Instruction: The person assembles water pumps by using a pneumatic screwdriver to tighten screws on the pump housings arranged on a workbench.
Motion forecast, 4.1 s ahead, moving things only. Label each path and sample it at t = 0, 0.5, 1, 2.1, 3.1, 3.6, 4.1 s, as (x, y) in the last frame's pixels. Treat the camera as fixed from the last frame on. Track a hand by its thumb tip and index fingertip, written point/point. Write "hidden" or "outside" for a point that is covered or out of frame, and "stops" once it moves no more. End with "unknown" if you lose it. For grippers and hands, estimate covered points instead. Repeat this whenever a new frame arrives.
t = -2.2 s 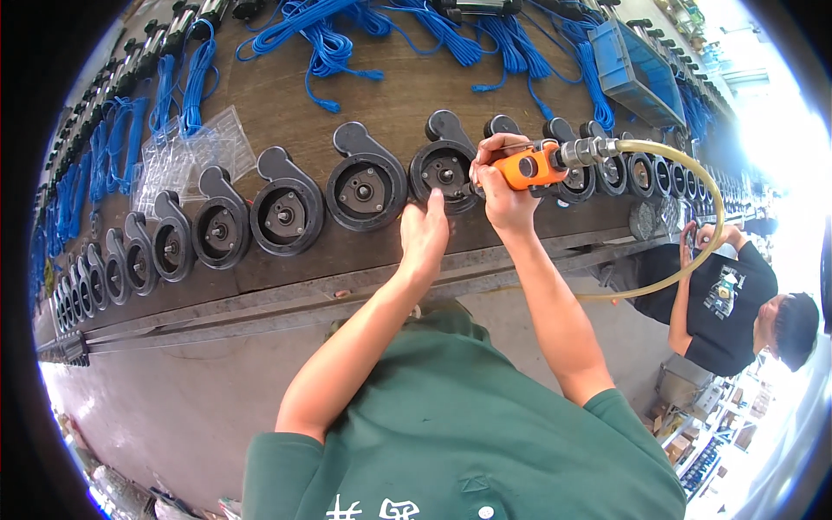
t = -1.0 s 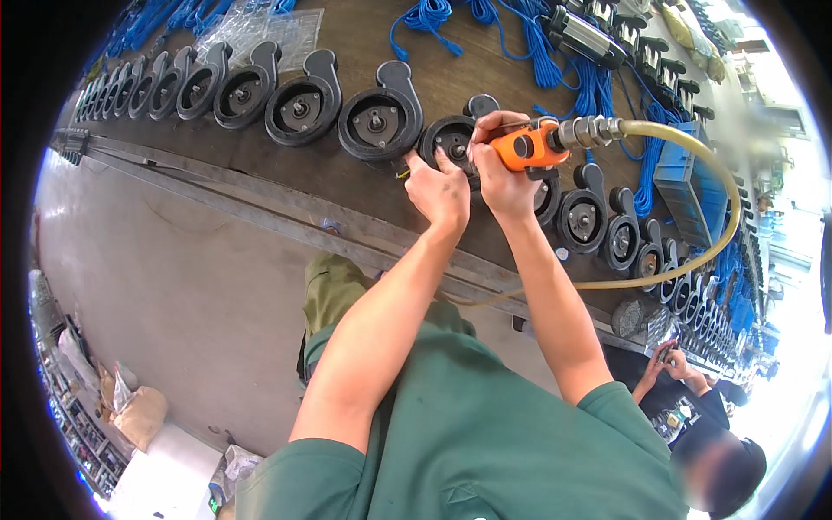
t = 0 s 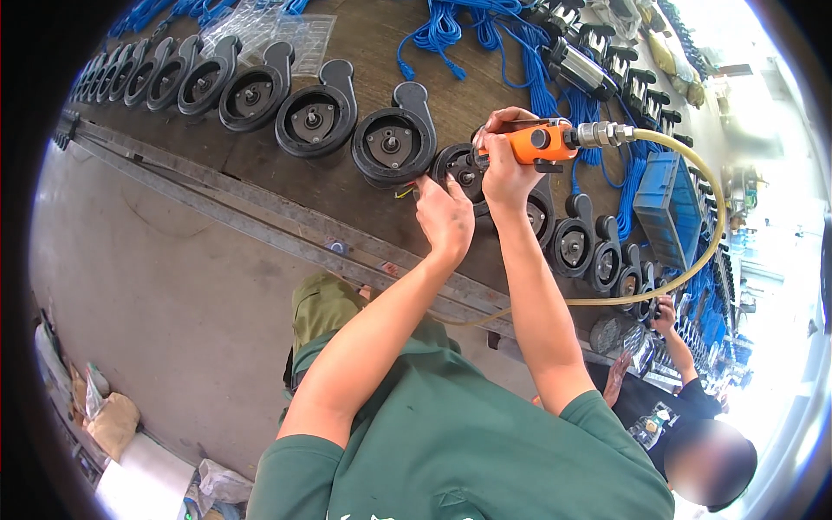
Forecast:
orange pneumatic screwdriver: (541, 142) (540, 138) (527, 136) (562, 208) (558, 198) (566, 166) (563, 165)
left hand: (450, 177)/(425, 174) (451, 176)/(425, 173) (452, 178)/(427, 173) (446, 186)/(448, 181) (456, 191)/(456, 181) (465, 199)/(457, 186) (467, 203)/(457, 190)
right hand: (488, 131)/(504, 115) (485, 130)/(499, 114) (473, 130)/(486, 117) (516, 184)/(534, 167) (508, 176)/(524, 155) (523, 146)/(539, 131) (519, 144)/(533, 134)

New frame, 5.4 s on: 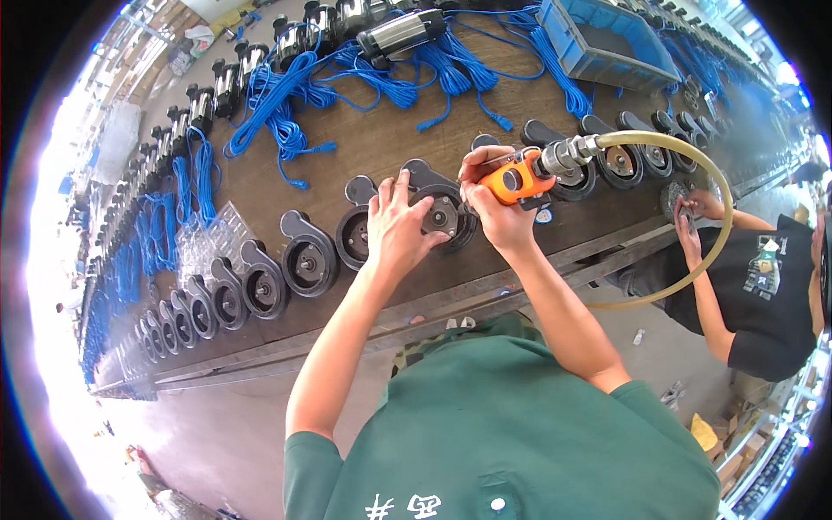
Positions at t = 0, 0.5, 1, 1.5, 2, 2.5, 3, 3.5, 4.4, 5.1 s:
orange pneumatic screwdriver: (517, 179) (497, 172) (491, 154) (493, 155) (475, 155) (464, 151) (503, 179) (500, 183) (489, 189) (475, 183)
left hand: (440, 238)/(429, 201) (440, 235)/(424, 216) (443, 235)/(427, 216) (443, 233)/(427, 217) (443, 232)/(426, 217) (444, 231)/(426, 215) (443, 231)/(424, 215) (444, 230)/(424, 215) (441, 230)/(426, 232) (437, 228)/(427, 225)
right hand: (465, 185)/(470, 161) (452, 184)/(454, 165) (443, 166)/(448, 147) (445, 163)/(452, 144) (433, 170)/(437, 153) (428, 169)/(426, 152) (456, 194)/(458, 178) (454, 199)/(458, 180) (446, 208)/(444, 190) (431, 201)/(425, 182)

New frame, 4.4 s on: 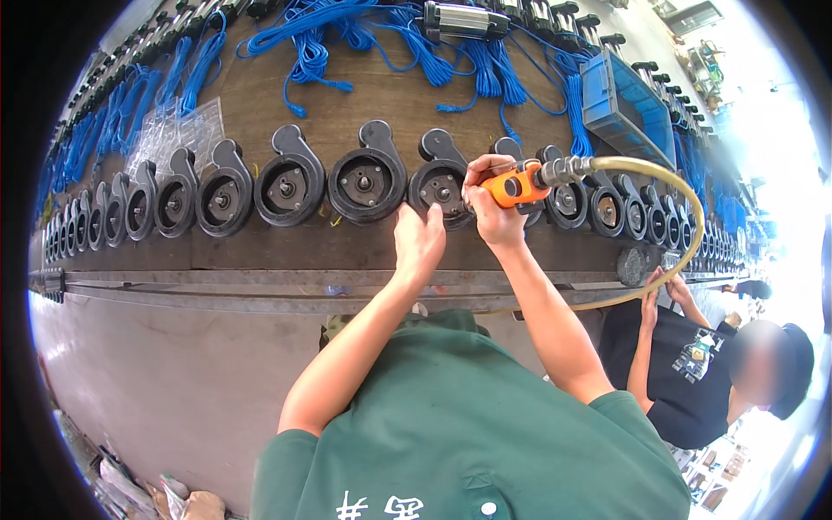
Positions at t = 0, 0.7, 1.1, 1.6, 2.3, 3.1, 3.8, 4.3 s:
orange pneumatic screwdriver: (516, 186) (512, 174) (498, 155) (491, 156) (476, 159) (506, 146) (538, 159) (532, 193)
right hand: (467, 186)/(474, 168) (461, 172)/(465, 152) (445, 158)/(455, 138) (440, 160)/(449, 141) (433, 163)/(437, 141) (458, 151)/(469, 130) (490, 157)/(499, 130) (483, 186)/(494, 166)

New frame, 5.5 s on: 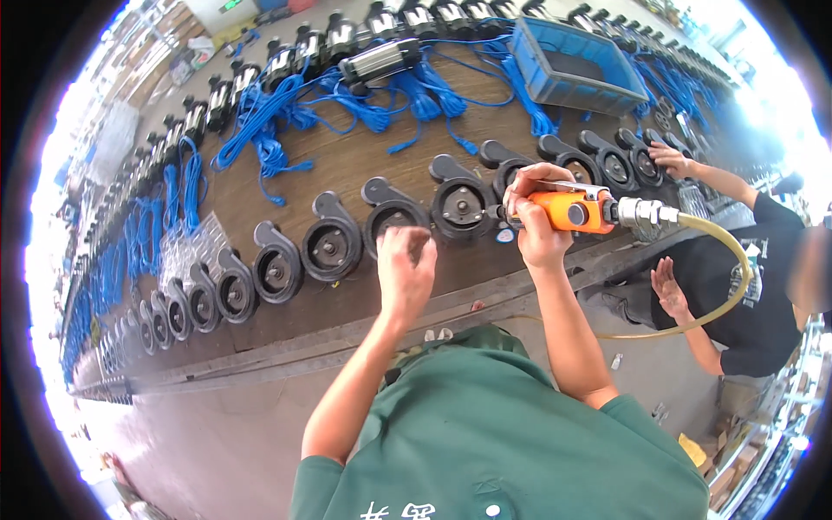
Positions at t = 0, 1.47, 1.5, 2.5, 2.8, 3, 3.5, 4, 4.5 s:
orange pneumatic screwdriver: (573, 212) (523, 179) (523, 179) (509, 152) (497, 150) (517, 158) (534, 176) (534, 178) (517, 191)
left hand: (428, 243)/(423, 235) (461, 231)/(446, 214) (461, 232)/(446, 215) (463, 227)/(448, 213) stops
right hand: (519, 199)/(529, 171) (482, 183)/(486, 165) (482, 184)/(485, 165) (470, 163)/(478, 146) (462, 162)/(462, 146) (474, 169)/(478, 150) (492, 184)/(496, 167) (492, 186)/(495, 168) (478, 200)/(480, 181)

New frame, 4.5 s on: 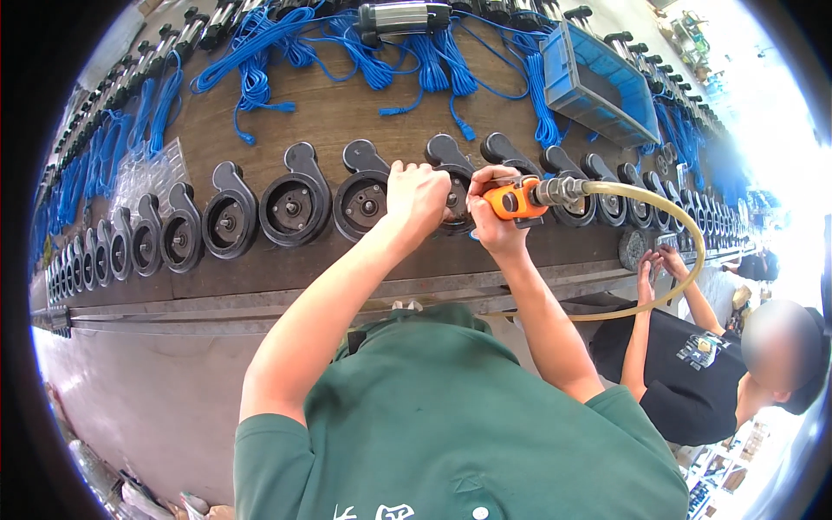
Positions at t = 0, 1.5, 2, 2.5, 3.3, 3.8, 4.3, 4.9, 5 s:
orange pneumatic screwdriver: (516, 200) (511, 152) (522, 159) (503, 162) (488, 168) (485, 168) (534, 193) (514, 197) (517, 191)
left hand: (442, 211)/(432, 196) (445, 216)/(449, 216) (443, 214)/(439, 212) (443, 215)/(440, 215) (443, 212)/(439, 214) (445, 207)/(433, 217) (443, 214)/(441, 211) (449, 209)/(443, 209) (452, 207)/(444, 204)
right hand: (470, 196)/(479, 177) (465, 154)/(474, 140) (471, 156)/(478, 134) (452, 166)/(459, 147) (437, 173)/(446, 156) (436, 172)/(441, 150) (488, 188)/(494, 166) (475, 197)/(479, 185) (480, 192)/(485, 174)

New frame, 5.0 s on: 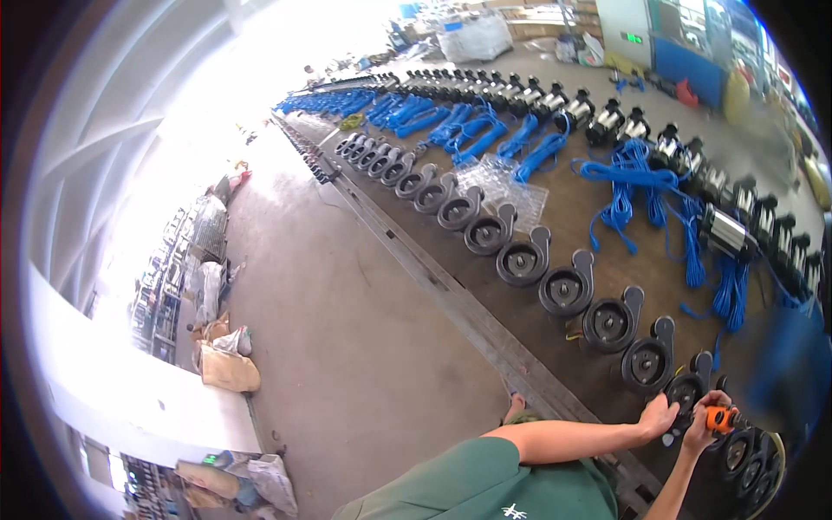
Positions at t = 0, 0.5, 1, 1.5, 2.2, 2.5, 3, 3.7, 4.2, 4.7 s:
orange pneumatic screwdriver: (719, 419) (725, 411) (718, 431) (714, 437) (752, 504) (745, 501) (758, 447) (768, 417) (767, 407) (765, 418)
left hand: (673, 404)/(669, 398) (678, 401)/(641, 444) (551, 404)/(557, 439) (549, 371)/(546, 418) (709, 427)/(719, 409) (699, 426)/(715, 400) (698, 427)/(705, 405) stops
right hand: (702, 404)/(713, 394) (707, 396)/(720, 384) (704, 411)/(718, 400) (700, 414)/(714, 404) (749, 478)/(763, 472) (742, 477)/(756, 470) (747, 425)/(760, 417) (752, 400)/(763, 393) (750, 395)/(761, 387) (748, 404)/(758, 397)

